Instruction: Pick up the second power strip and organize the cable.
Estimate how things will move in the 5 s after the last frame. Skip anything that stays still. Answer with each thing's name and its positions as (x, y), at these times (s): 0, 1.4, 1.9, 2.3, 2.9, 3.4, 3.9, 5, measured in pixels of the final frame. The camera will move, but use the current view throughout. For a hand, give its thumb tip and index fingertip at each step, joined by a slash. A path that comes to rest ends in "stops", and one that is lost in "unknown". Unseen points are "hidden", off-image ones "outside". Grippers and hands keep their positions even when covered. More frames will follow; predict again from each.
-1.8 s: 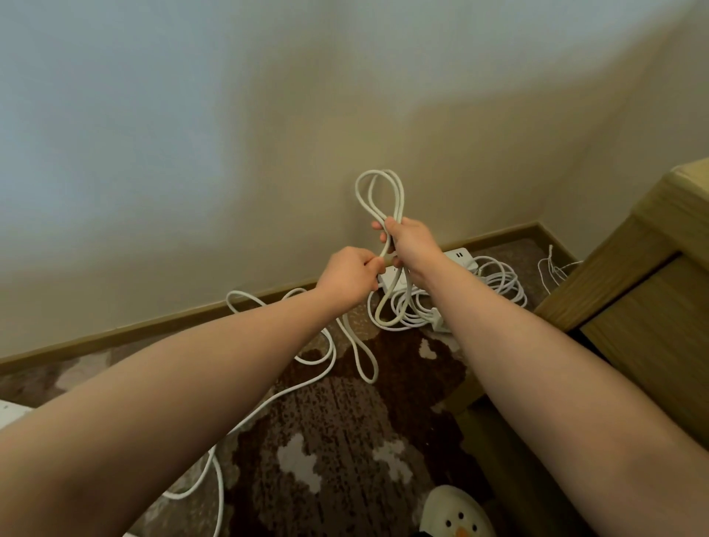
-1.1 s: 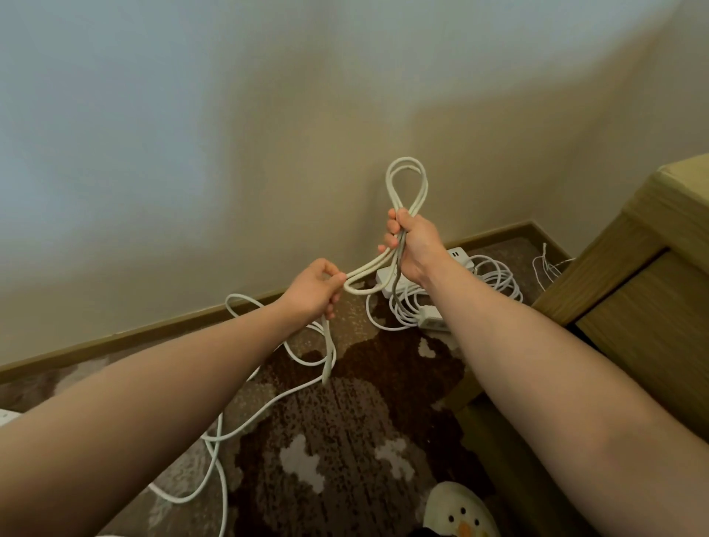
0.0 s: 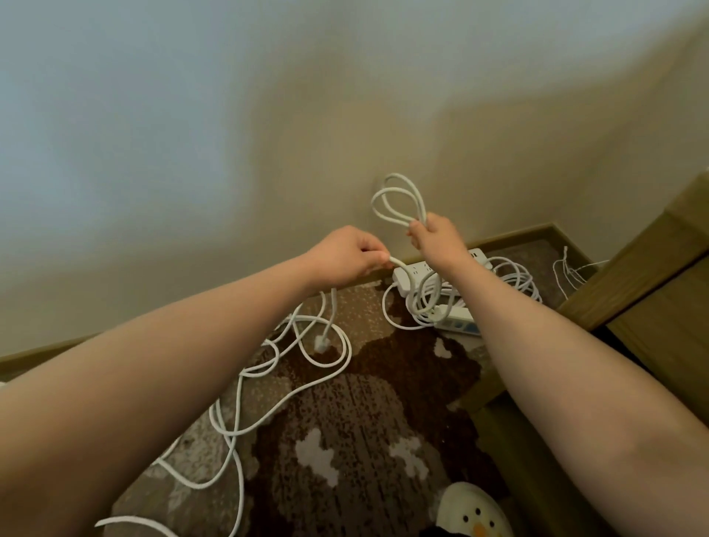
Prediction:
small white power strip with blue sockets: (456, 321) (456, 321) (456, 321) (456, 321) (456, 321) (456, 321) (466, 330) (482, 299)
off-white power cord: (424, 236) (406, 261) (431, 244) (407, 255) (401, 250) (392, 252) (387, 270) (407, 283)
left hand: (389, 255)/(392, 266) (364, 217)/(348, 235) (321, 251)/(328, 266) (377, 252)/(381, 268) (402, 263)/(402, 276) (399, 249)/(403, 260) (391, 270)/(386, 287) (408, 284)/(404, 295)
right hand: (412, 220)/(407, 233) (376, 243)/(388, 260) (412, 217)/(414, 243) (405, 224)/(397, 249) (401, 222)/(380, 231) (417, 235)/(400, 241) (452, 316)/(471, 296) (451, 332)/(469, 305)

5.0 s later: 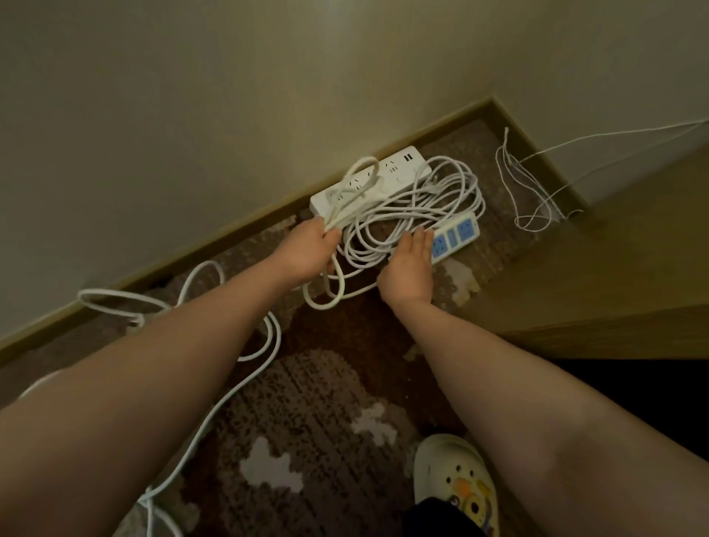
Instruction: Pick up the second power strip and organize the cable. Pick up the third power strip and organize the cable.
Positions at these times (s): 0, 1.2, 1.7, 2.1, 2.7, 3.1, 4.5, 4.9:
small white power strip with blue sockets: (443, 241) (461, 216) (447, 235) (458, 232) (438, 246) stops
off-white power cord: (336, 227) (405, 229) (400, 261) (437, 262) (427, 279) (421, 285) (426, 291) (426, 291)
left hand: (336, 228)/(335, 246) (410, 233)/(402, 227) (393, 272)/(392, 259) (433, 267)/(443, 254) (412, 285)/(427, 249) (397, 307)/(401, 264) (283, 272)/(296, 249) (5, 397)/(2, 377)
right hand: (395, 268)/(412, 230) (452, 201)/(452, 184) (434, 264)/(446, 246) (469, 257)/(496, 234) (439, 254)/(450, 249) (452, 264)/(456, 252) (368, 218)/(372, 191) (84, 353)/(66, 352)

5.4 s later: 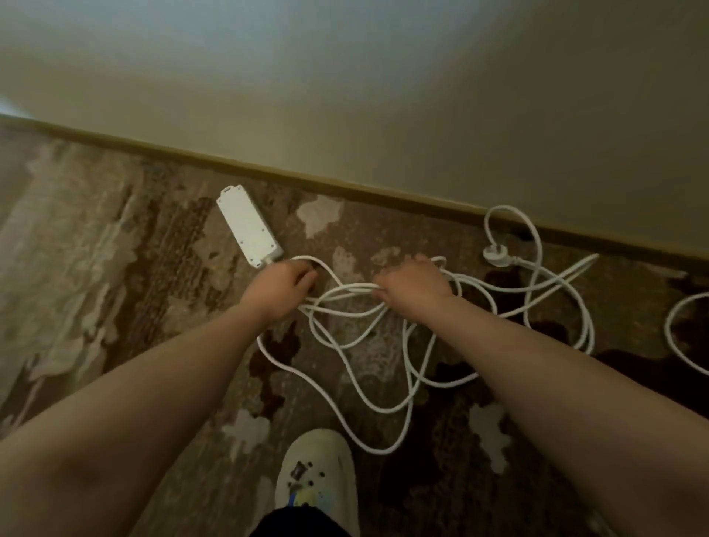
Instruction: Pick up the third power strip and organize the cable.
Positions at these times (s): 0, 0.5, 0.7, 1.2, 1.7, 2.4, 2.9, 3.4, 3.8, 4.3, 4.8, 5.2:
chunky white power strip with blue sockets: (247, 226) (247, 226) (249, 220) (330, 220) (522, 195) outside hidden outside outside outside outside outside
long white power cord: (404, 327) (404, 327) (404, 327) (404, 327) (417, 338) (428, 296) (481, 300) (461, 286) (459, 289) (455, 298) stops
left hand: (314, 271)/(313, 279) (282, 245)/(234, 246) (293, 234)/(241, 249) (334, 253)/(308, 251) (483, 181)/(492, 239) (658, 82)/(646, 126) unknown
right hand: (368, 288)/(377, 285) (352, 289)/(366, 300) (359, 298)/(371, 311) (381, 245)/(383, 252) (541, 213)/(536, 132) outside unknown

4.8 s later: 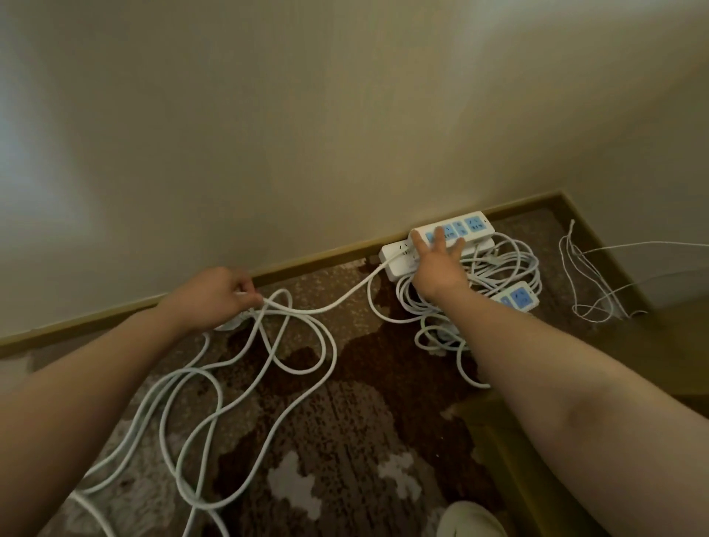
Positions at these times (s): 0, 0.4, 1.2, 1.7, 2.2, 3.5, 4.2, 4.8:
chunky white power strip with blue sockets: (452, 234) (430, 288) stops
long white power cord: (244, 371) (229, 382) (151, 416) (164, 395) (218, 355) (318, 257) (336, 253) (331, 261)
left hand: (264, 295)/(249, 304) (264, 274)/(242, 282) (73, 236)/(84, 272) (90, 241)/(117, 267) (225, 243)/(234, 268) (280, 269)/(294, 295) (282, 272)/(271, 310) (205, 299)/(204, 313)
right hand: (427, 272)/(416, 232) (290, 268)/(283, 259) (272, 234)/(275, 246) (322, 154)/(320, 188) (337, 142)/(322, 183) (408, 175)/(394, 193) (400, 169)/(393, 192) (419, 159)/(422, 177)

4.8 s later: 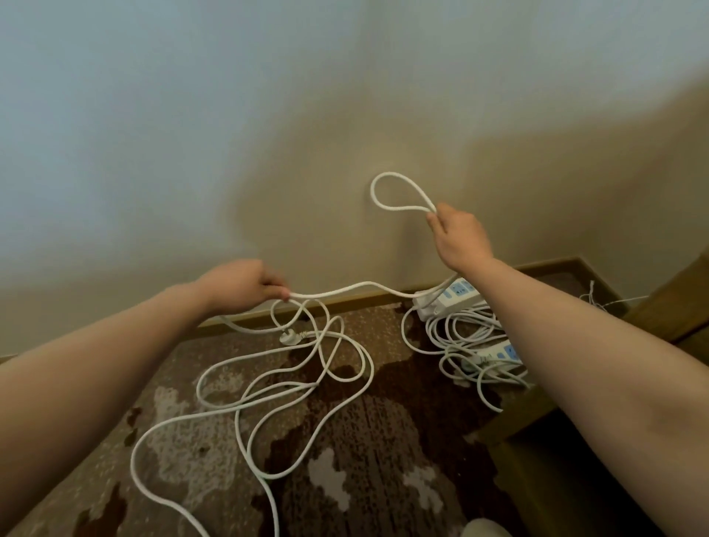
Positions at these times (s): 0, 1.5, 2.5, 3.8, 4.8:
long white power cord: (371, 282) (383, 229) (395, 212) (408, 222) (424, 233)
left hand: (291, 291)/(288, 301) (318, 219)/(320, 237) (340, 244)/(345, 249) (404, 251)/(409, 256) (387, 311)/(374, 335)
right hand: (430, 215)/(434, 227) (398, 237)/(411, 259) (416, 231)/(418, 253) (410, 221)/(404, 242) (424, 215)/(420, 234)

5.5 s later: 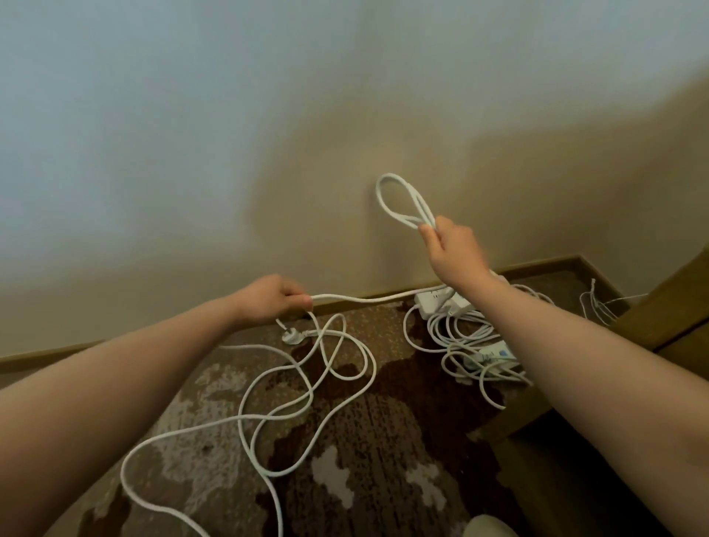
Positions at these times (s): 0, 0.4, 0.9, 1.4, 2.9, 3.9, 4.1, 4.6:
long white power cord: (427, 227) (443, 229) (398, 252) (406, 251) (431, 229) (410, 225) stops
left hand: (311, 299)/(310, 312) (256, 287)/(259, 294) (376, 256)/(377, 268) (385, 232)/(378, 245) (316, 234)/(323, 247) (389, 253)/(398, 256) (400, 249)/(410, 258) (413, 251)/(420, 265)
right hand: (424, 226)/(430, 240) (443, 225)/(449, 234) (400, 245)/(402, 266) (400, 239)/(390, 254) (423, 226)/(433, 247) (412, 229)/(416, 249) (409, 225)/(410, 242) (408, 230)/(412, 240)

